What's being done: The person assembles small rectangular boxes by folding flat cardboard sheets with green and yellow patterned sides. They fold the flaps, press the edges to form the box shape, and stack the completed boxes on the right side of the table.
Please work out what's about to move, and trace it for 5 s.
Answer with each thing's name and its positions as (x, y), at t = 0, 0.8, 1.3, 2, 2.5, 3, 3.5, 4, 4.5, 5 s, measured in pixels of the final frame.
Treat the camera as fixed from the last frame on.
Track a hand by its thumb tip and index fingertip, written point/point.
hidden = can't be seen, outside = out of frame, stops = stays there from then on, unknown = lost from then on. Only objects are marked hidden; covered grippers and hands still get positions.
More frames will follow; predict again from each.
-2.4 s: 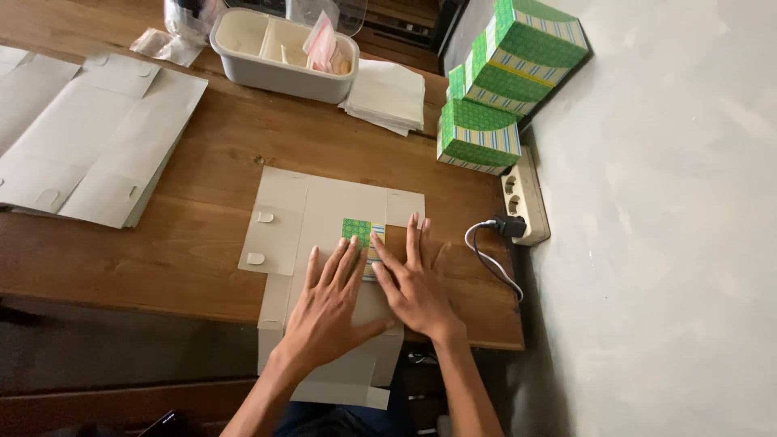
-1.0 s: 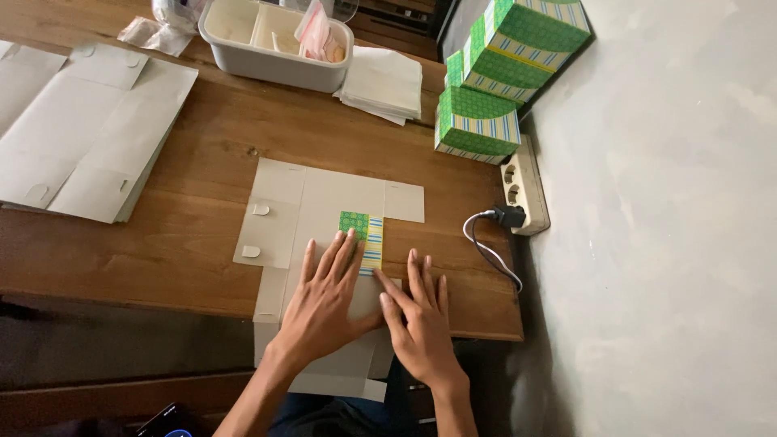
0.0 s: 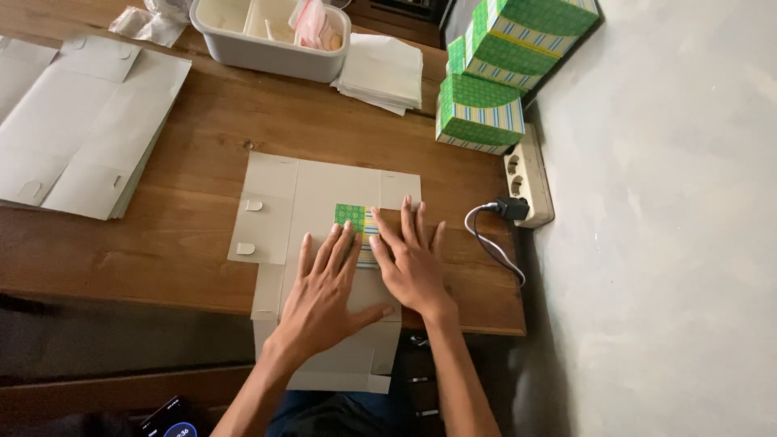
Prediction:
left hand: (389, 316)/(359, 242) (367, 307)/(357, 243) (279, 270)/(233, 226) (303, 293)/(296, 260) (310, 275)/(293, 239) (312, 240)/(295, 211) (301, 275)/(290, 238) (300, 276)/(292, 237) (308, 229)/(297, 203) (297, 266)/(293, 231)
right hand: (371, 241)/(371, 212) (365, 257)/(375, 228) (343, 266)/(336, 219) (319, 256)/(321, 221) stops

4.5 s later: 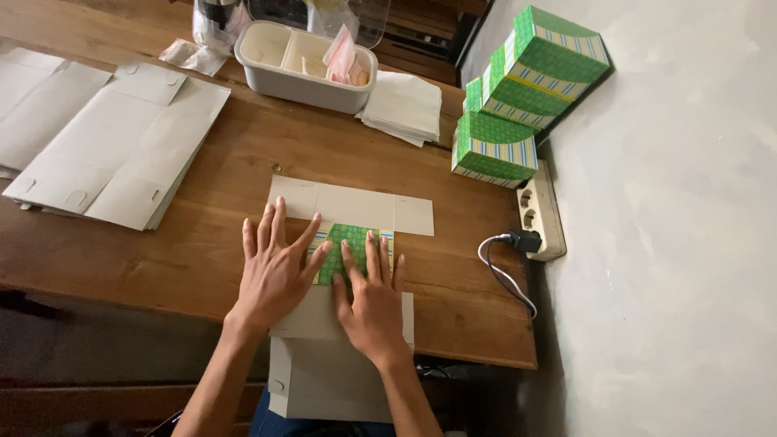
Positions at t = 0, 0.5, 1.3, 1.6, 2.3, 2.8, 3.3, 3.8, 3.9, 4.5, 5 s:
green and yellow patterned cardboard box sheet: (347, 291) (346, 292) (346, 291) (345, 291) (345, 291) (345, 291) (342, 292) (291, 286) (289, 285) (341, 286) (356, 287)
left hand: (330, 247)/(320, 221) (319, 281)/(316, 248) (322, 261)/(320, 228) (325, 249)/(322, 215) (313, 299)/(312, 264) (313, 290)/(315, 254) (311, 285)/(309, 245) (230, 275)/(283, 244) (232, 273)/(280, 241) (277, 277)/(291, 250) (314, 267)/(274, 222)
right hand: (335, 276)/(342, 246) (336, 278)/(343, 243) (334, 279)/(342, 244) (334, 278)/(342, 243) (337, 277)/(343, 242) (336, 277)/(346, 241) (334, 269)/(341, 274) (324, 253)/(323, 276) (333, 255)/(313, 259) (438, 245)/(422, 242) (442, 267)/(430, 275)

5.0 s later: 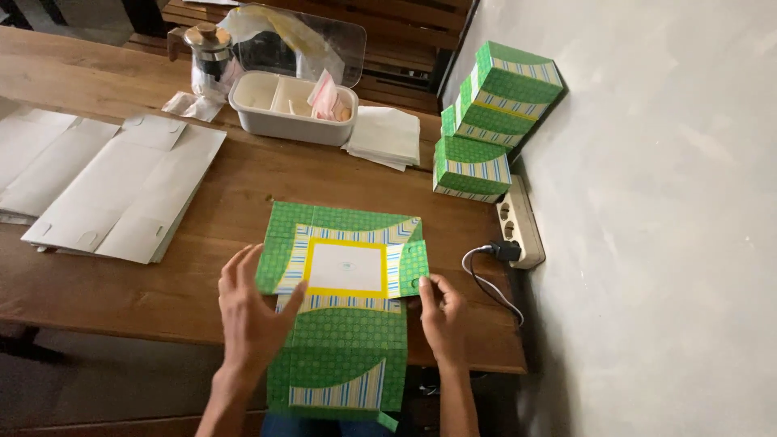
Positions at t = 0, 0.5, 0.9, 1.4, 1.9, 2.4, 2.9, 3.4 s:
left hand: (304, 286)/(265, 248) (377, 324)/(362, 266) (374, 329)/(360, 265) (374, 328)/(361, 271) stops
right hand: (424, 279)/(414, 288) (401, 293)/(393, 263) (371, 303)/(369, 272) (379, 308)/(376, 284) (377, 277)/(376, 248) (374, 277)/(377, 246) (382, 309)/(379, 284) (377, 306)/(378, 275)

